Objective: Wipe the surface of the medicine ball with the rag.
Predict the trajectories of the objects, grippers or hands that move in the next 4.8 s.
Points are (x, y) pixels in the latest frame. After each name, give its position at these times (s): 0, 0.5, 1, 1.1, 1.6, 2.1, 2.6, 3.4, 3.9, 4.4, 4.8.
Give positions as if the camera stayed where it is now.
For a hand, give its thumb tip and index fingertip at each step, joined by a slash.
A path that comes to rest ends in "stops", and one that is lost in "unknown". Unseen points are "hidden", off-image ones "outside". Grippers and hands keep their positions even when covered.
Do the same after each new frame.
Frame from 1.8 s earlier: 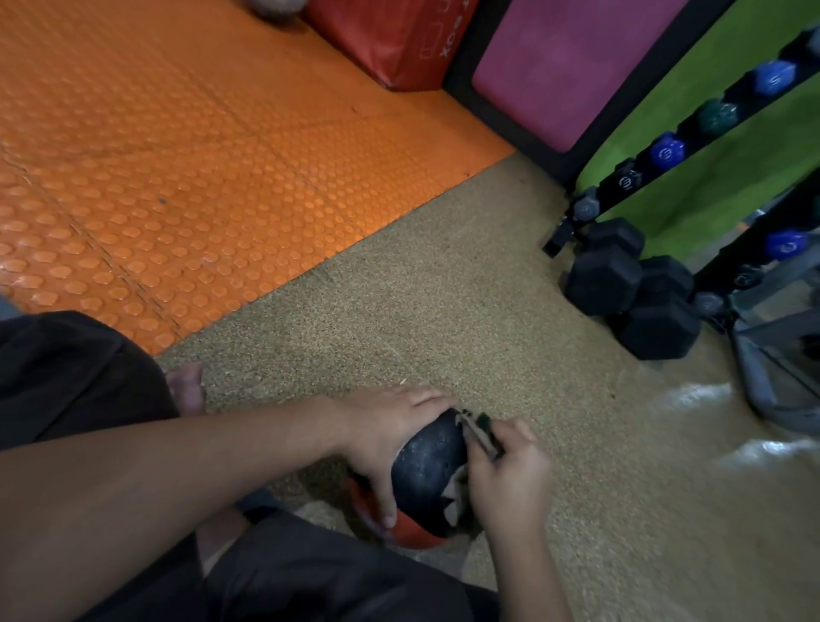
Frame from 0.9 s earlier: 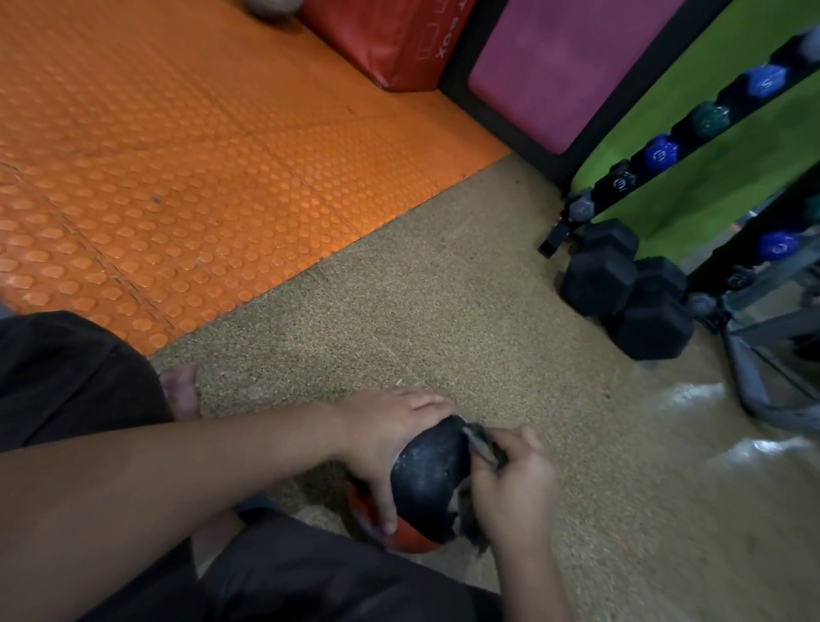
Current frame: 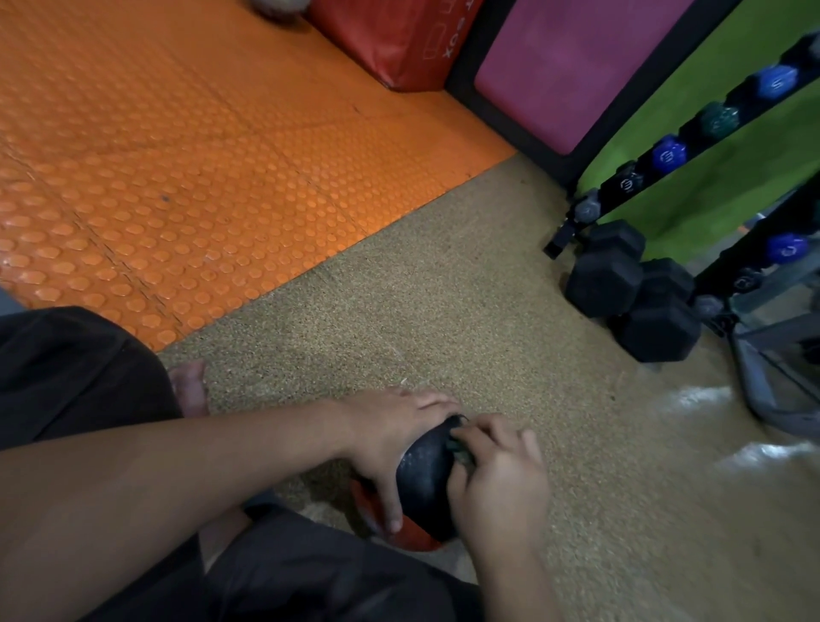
gray-green rag: (460, 449) (445, 465) (440, 476) (457, 470) (458, 467) (482, 471) (485, 475) (404, 478) (426, 468) (422, 475) (426, 465)
left hand: (399, 523)/(468, 401) (398, 521)/(463, 398) (393, 523)/(464, 399) (399, 524)/(465, 400) (402, 524)/(466, 398) (403, 530)/(469, 403) (402, 529)/(468, 402) (395, 515)/(451, 388) (395, 523)/(453, 394) (402, 530)/(468, 406) (405, 524)/(466, 404)
right hand: (468, 474)/(455, 439) (442, 469)/(433, 438) (433, 477)/(431, 448) (450, 453)/(449, 437) (453, 445)/(453, 431) (476, 437)/(481, 426) (483, 432)/(488, 423) (402, 475)/(395, 452) (428, 466)/(420, 441) (424, 474)/(418, 448) (424, 459)/(422, 441)

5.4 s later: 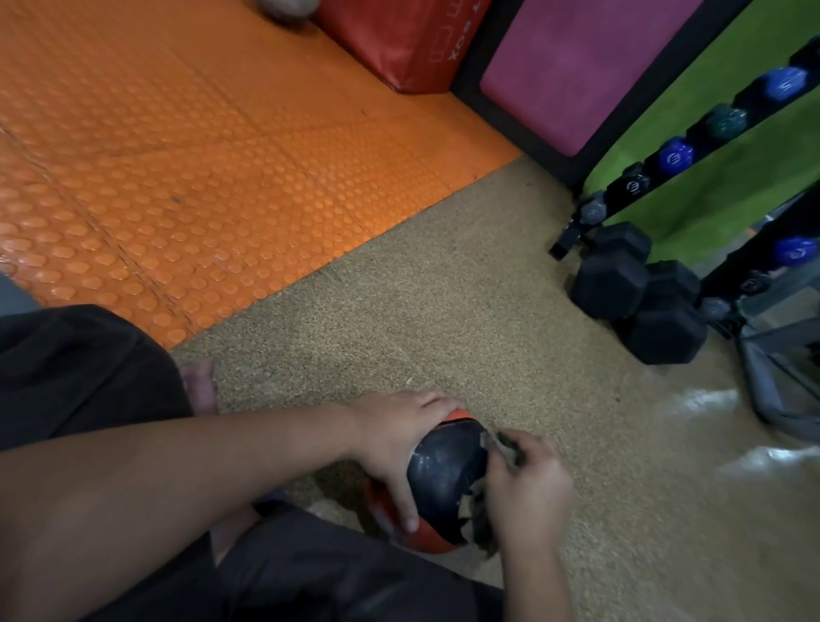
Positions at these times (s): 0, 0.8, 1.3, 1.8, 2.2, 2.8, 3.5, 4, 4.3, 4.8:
gray-green rag: (487, 483) (448, 461) (485, 475) (484, 479) (485, 474) (469, 459) (472, 462) (482, 465) (454, 464) (470, 461)
right hand: (490, 447)/(495, 434) (444, 451)/(442, 436) (489, 438)/(496, 429) (492, 442)/(500, 429) (487, 442)/(491, 430) (463, 444)/(464, 428) (471, 434)/(476, 420) (485, 434)/(493, 426) (447, 449)/(447, 430) (466, 437)/(469, 425)

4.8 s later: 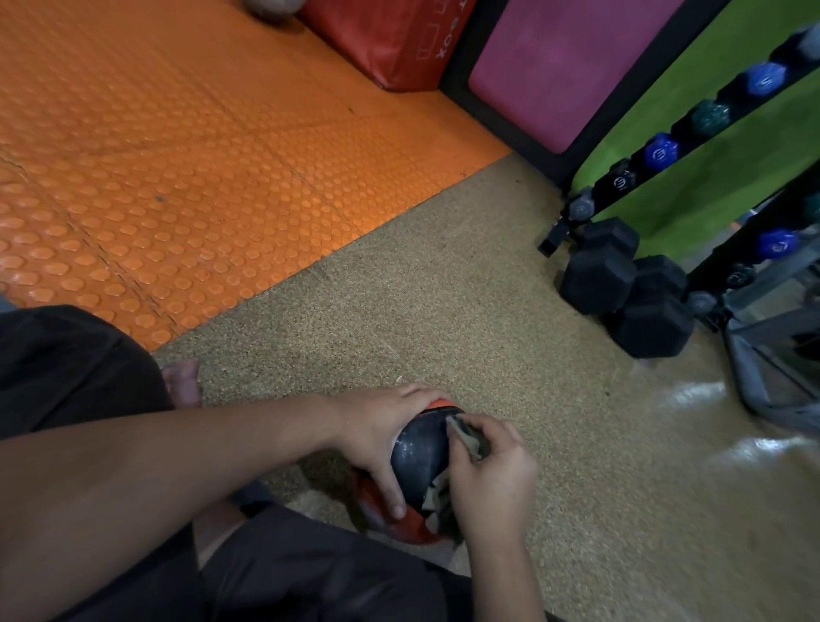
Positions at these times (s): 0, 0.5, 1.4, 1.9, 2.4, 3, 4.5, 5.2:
gray-green rag: (457, 457) (463, 453) (460, 455) (460, 453) (457, 453) (458, 456) (462, 458) (429, 474)
right hand: (453, 433)/(457, 420) (462, 427)/(468, 416) (457, 430)/(465, 417) (459, 430)/(465, 418) (453, 435)/(458, 420) (454, 437)/(459, 420) (457, 438)/(464, 424) (417, 454)/(419, 433)

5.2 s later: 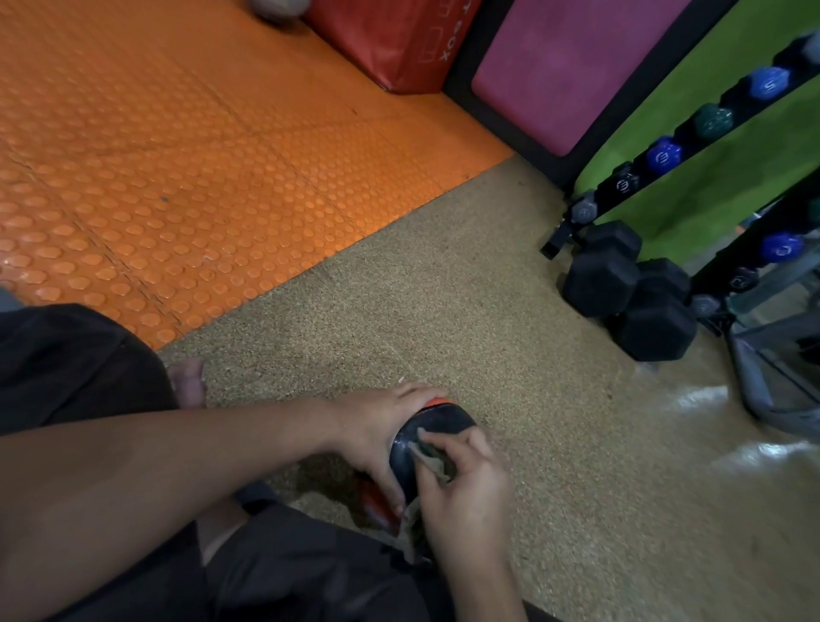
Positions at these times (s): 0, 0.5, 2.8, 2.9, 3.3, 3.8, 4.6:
black and orange medicine ball: (419, 468) (424, 467) (429, 460) (432, 460) (425, 460) (438, 459) (439, 453)
gray-green rag: (430, 475) (442, 483) hidden (553, 445) (442, 420) (460, 490) (480, 398)
left hand: (404, 512)/(450, 391) (411, 513)/(450, 389) (410, 507)/(459, 387) (419, 507)/(460, 385) (421, 506)/(461, 385) (436, 482)/(472, 384) (443, 499)/(463, 384)

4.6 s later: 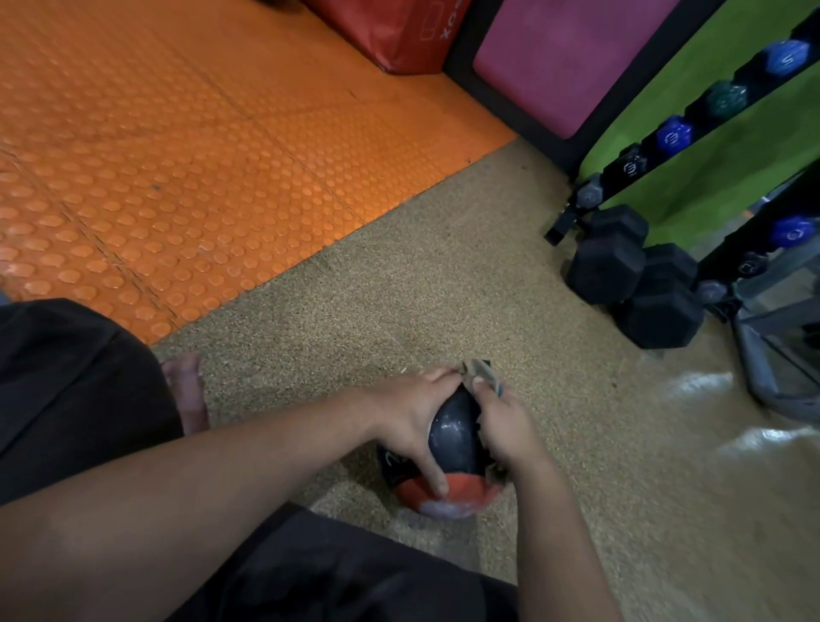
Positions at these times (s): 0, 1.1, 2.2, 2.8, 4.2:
black and orange medicine ball: (443, 448) (431, 455) (418, 466) (413, 467) (416, 483)
gray-green rag: (484, 391) (473, 392) (488, 487) (424, 453) (422, 476)
left hand: (447, 495)/(467, 376) (413, 490)/(458, 370) (397, 466)/(418, 395) (421, 483)/(426, 403) (418, 505)/(443, 404)
right hand: (476, 376)/(465, 371) (472, 387)/(472, 375) (491, 467)/(482, 439) (425, 446)/(417, 405) (417, 488)/(396, 438)

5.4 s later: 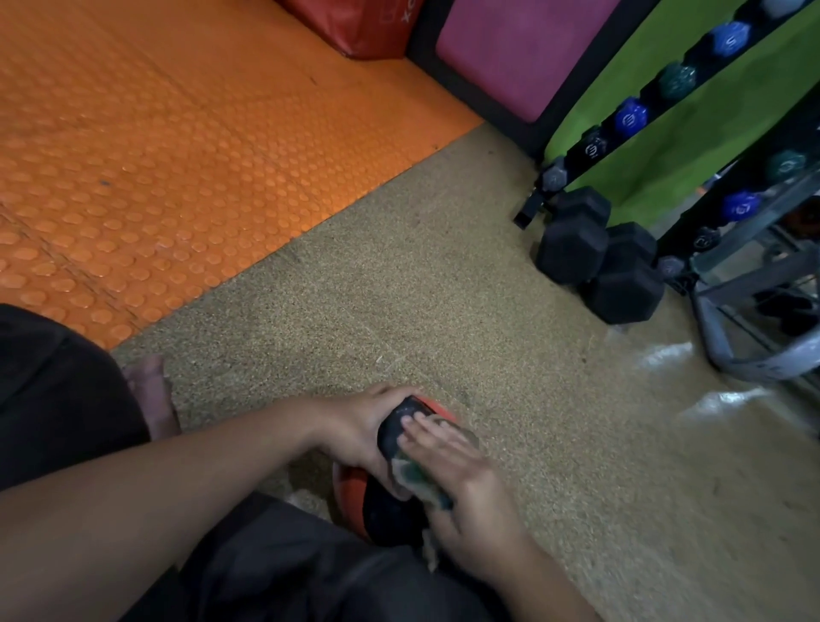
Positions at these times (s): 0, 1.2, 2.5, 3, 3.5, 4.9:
black and orange medicine ball: (401, 468) (409, 472) (407, 470) (410, 469) (410, 473) (415, 455)
gray-green rag: (425, 475) (457, 465) (427, 478) (397, 482) (431, 458) (477, 429)
left hand: (407, 502)/(422, 386) (421, 501)/(427, 389) (419, 501)/(429, 388) (414, 498)/(426, 388) (417, 505)/(431, 392) (430, 455)/(432, 393)
right hand: (415, 464)/(403, 435) (445, 425)/(429, 423) (424, 460)/(399, 439) (407, 480)/(386, 443) (424, 441)/(410, 426) (479, 395)/(459, 396)

